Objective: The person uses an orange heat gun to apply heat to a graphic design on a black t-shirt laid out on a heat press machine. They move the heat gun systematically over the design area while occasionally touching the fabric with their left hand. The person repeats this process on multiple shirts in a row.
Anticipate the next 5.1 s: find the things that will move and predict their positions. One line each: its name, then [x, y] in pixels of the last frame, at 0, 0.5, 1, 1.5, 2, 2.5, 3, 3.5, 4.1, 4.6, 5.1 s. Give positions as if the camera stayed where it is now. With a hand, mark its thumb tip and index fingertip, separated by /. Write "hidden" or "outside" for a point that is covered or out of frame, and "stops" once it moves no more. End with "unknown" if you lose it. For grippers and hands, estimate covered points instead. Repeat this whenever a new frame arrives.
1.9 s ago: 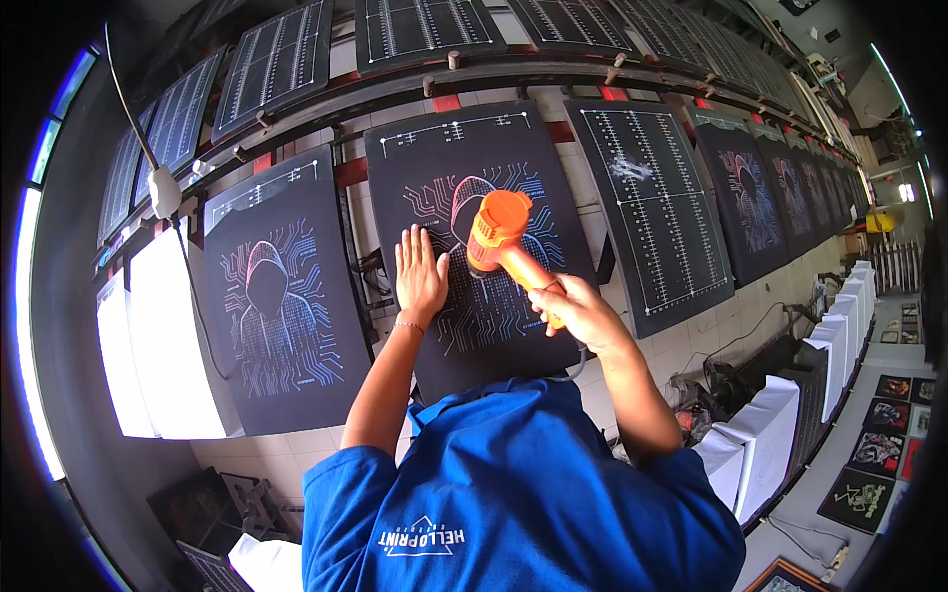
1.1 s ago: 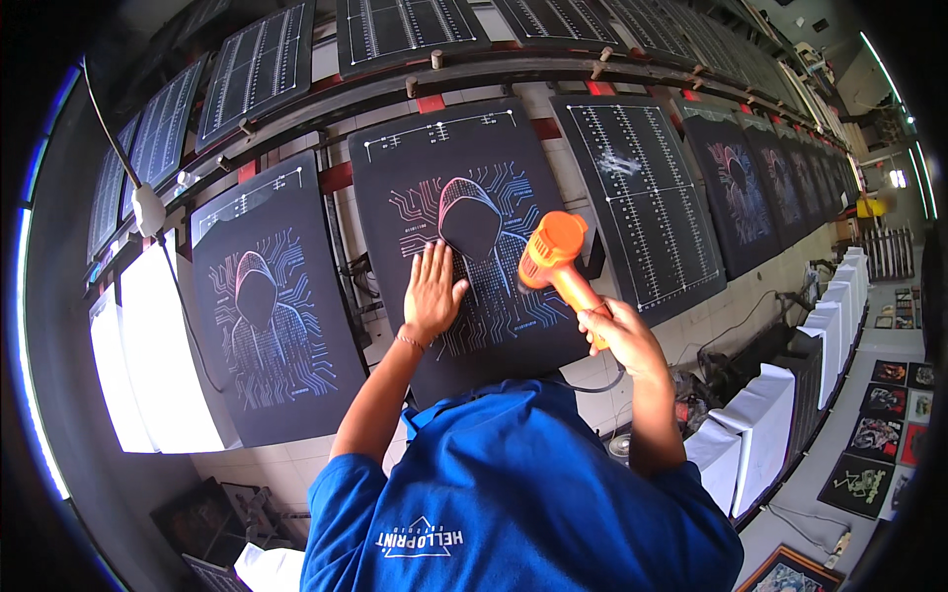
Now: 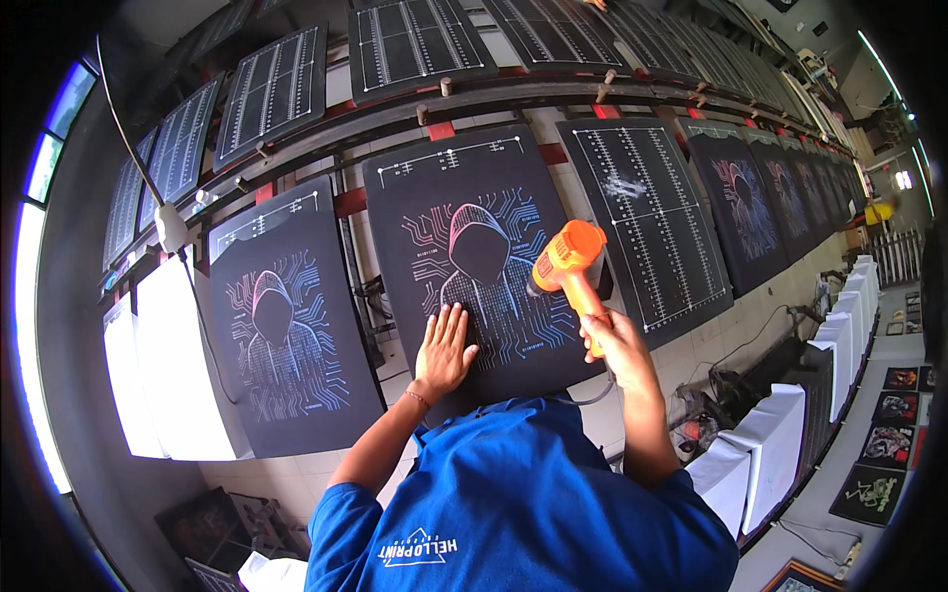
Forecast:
orange heat gun: [572, 268] [544, 225] [509, 187] [533, 162] [542, 223] [577, 303] [762, 336] [803, 297] [809, 184] [771, 145] [771, 144]
power cord with white socket: [170, 228] [170, 228] [170, 228] [170, 228] [177, 229] [292, 200] [577, 186] [711, 155] [677, 200] [633, 244] [505, 255]
left hand: [476, 342]/[462, 308] [477, 304]/[462, 272] [464, 299]/[447, 267] [485, 363]/[474, 328] [236, 342]/[225, 342] [300, 407]/[289, 407] [579, 375]/[569, 381] [685, 304]/[679, 314] [669, 310]/[660, 306] [646, 342]/[636, 343] [550, 365]/[539, 371]
right hand: [583, 319]/[580, 321] [547, 277]/[547, 280] [519, 231]/[520, 237] [534, 205]/[536, 214] [548, 275]/[549, 283] [588, 363]/[582, 346] [749, 372]/[743, 366] [799, 323]/[793, 320] [820, 206]/[811, 212] [780, 165]/[775, 172] [780, 164]/[775, 170]

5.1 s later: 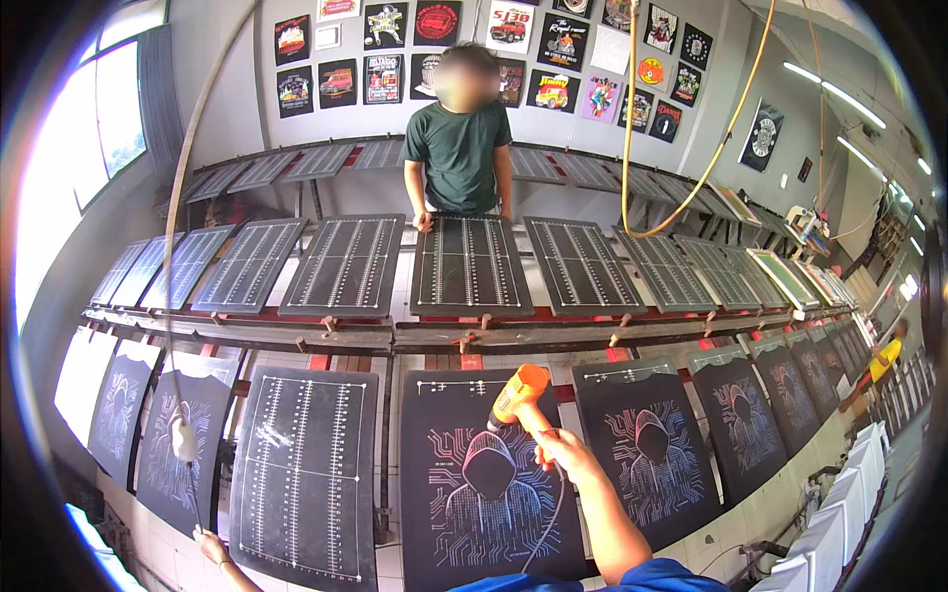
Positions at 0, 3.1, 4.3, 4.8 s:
orange heat gun: [524, 403] [534, 414] [547, 416] [554, 411]
power cord with white socket: [184, 440] [281, 407] stops
right hand: [535, 435]/[534, 444] [546, 442]/[547, 454] [556, 448]/[557, 458] [558, 447]/[559, 456]

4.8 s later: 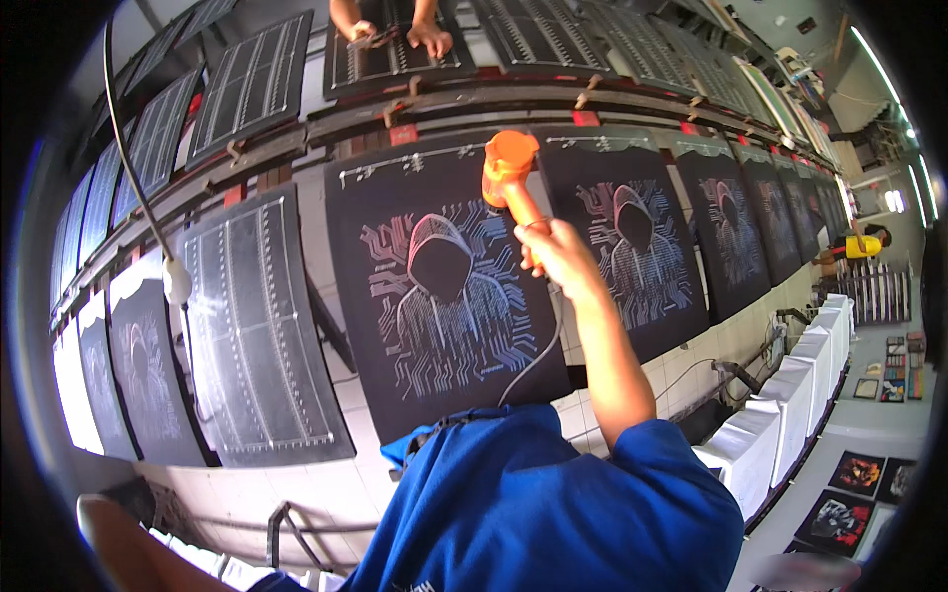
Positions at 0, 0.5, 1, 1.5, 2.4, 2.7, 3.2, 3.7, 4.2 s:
orange heat gun: [512, 181] [529, 207] [516, 203] [509, 204] [501, 211] [499, 208] [498, 204] [493, 209] [492, 217]
left hand: outside [284, 295]/[297, 272] [355, 304]/[345, 302] [352, 303]/[349, 304] stops
right hand: [523, 230]/[526, 242] [544, 256]/[547, 266] [532, 257]/[535, 265] [534, 255]/[535, 262] [526, 263]/[525, 266] [523, 260]/[525, 266] [512, 260]/[515, 265] [509, 268]/[515, 273] [517, 267]/[519, 271]

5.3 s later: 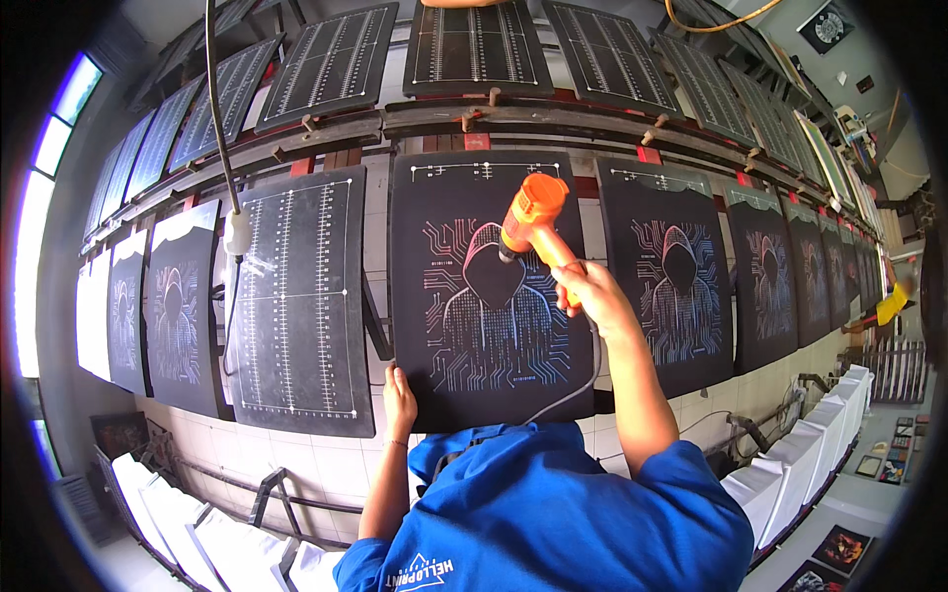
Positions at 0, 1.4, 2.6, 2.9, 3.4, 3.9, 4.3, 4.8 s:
orange heat gun: [539, 222] [581, 236] [585, 264] [588, 285] [556, 264] [596, 286] [596, 289] [597, 293]
left hand: [397, 368]/[396, 362] [394, 324]/[398, 324] [422, 331]/[419, 315] outside/[617, 590] outside [413, 366]/[413, 354] [410, 370]/[395, 355] [408, 363]/[397, 352]
right hand: [552, 271]/[555, 281] [586, 284]/[586, 294] [591, 313]/[593, 325] [598, 335]/[599, 342] [563, 316]/[565, 323] [596, 337]/[595, 341] unknown

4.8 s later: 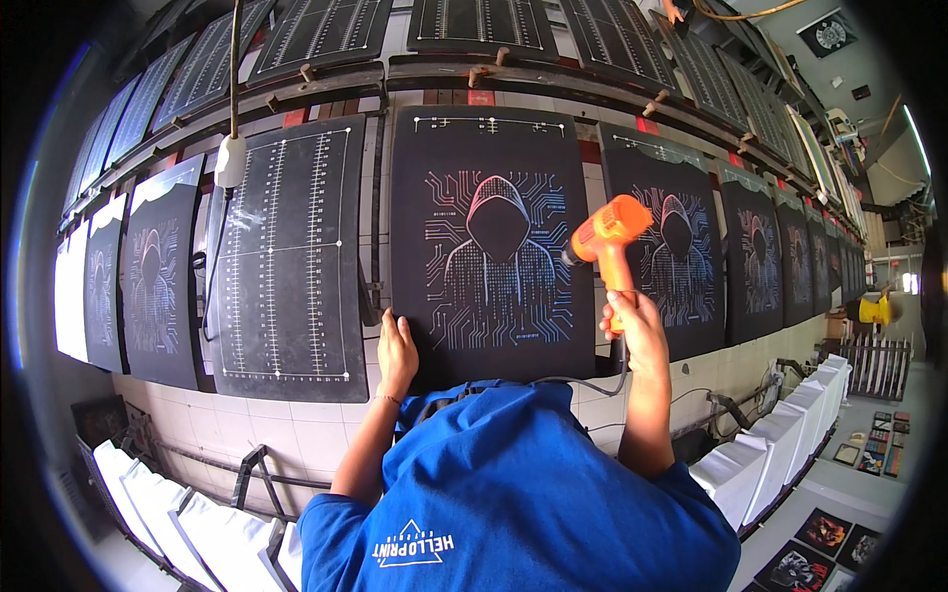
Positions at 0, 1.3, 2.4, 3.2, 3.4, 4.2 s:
orange heat gun: [609, 244] [503, 259] [547, 272] [497, 283] [476, 289] [449, 281]
left hand: [402, 320]/[390, 309] [401, 318]/[389, 309] [393, 340]/[395, 346] [382, 343]/[390, 350] [377, 348]/[385, 348] [375, 354]/[387, 349]
right hand: [612, 293]/[608, 298] [527, 319]/[524, 323] [567, 325]/[562, 329] [530, 339]/[529, 341] [509, 343]/[511, 345] [484, 338]/[489, 338]

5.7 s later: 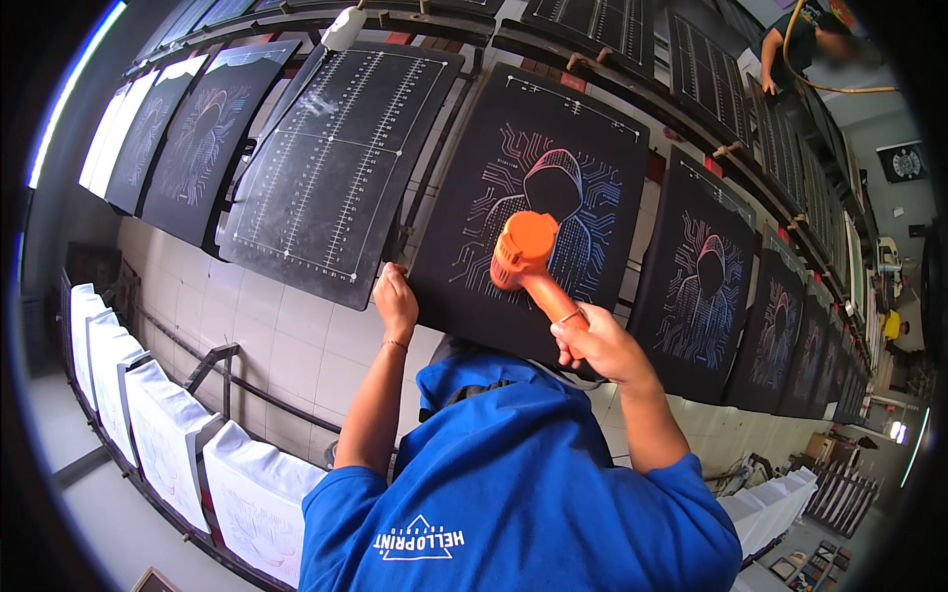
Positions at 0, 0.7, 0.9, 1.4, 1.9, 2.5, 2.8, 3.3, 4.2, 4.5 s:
orange heat gun: [529, 263] [538, 259] [545, 279] [556, 207] [571, 293] [588, 227] [576, 297] [606, 228] [611, 250] [619, 273]
left hand: [389, 265]/[403, 275] [390, 264]/[401, 273] [395, 263]/[404, 273] [425, 265]/[413, 250] [472, 236]/[457, 204] [483, 254]/[475, 218] [508, 200]/[498, 168] [485, 296]/[493, 257] [481, 302]/[495, 266] [505, 221]/[505, 185]
right hand: [553, 325]/[557, 329] [563, 322]/[565, 324] [571, 343]/[570, 344] [562, 271]/[561, 279] [580, 361]/[577, 363] [581, 285]/[578, 293] [580, 358]/[576, 361] [598, 283]/[591, 290] [600, 306]/[594, 310] [610, 327]/[600, 335]

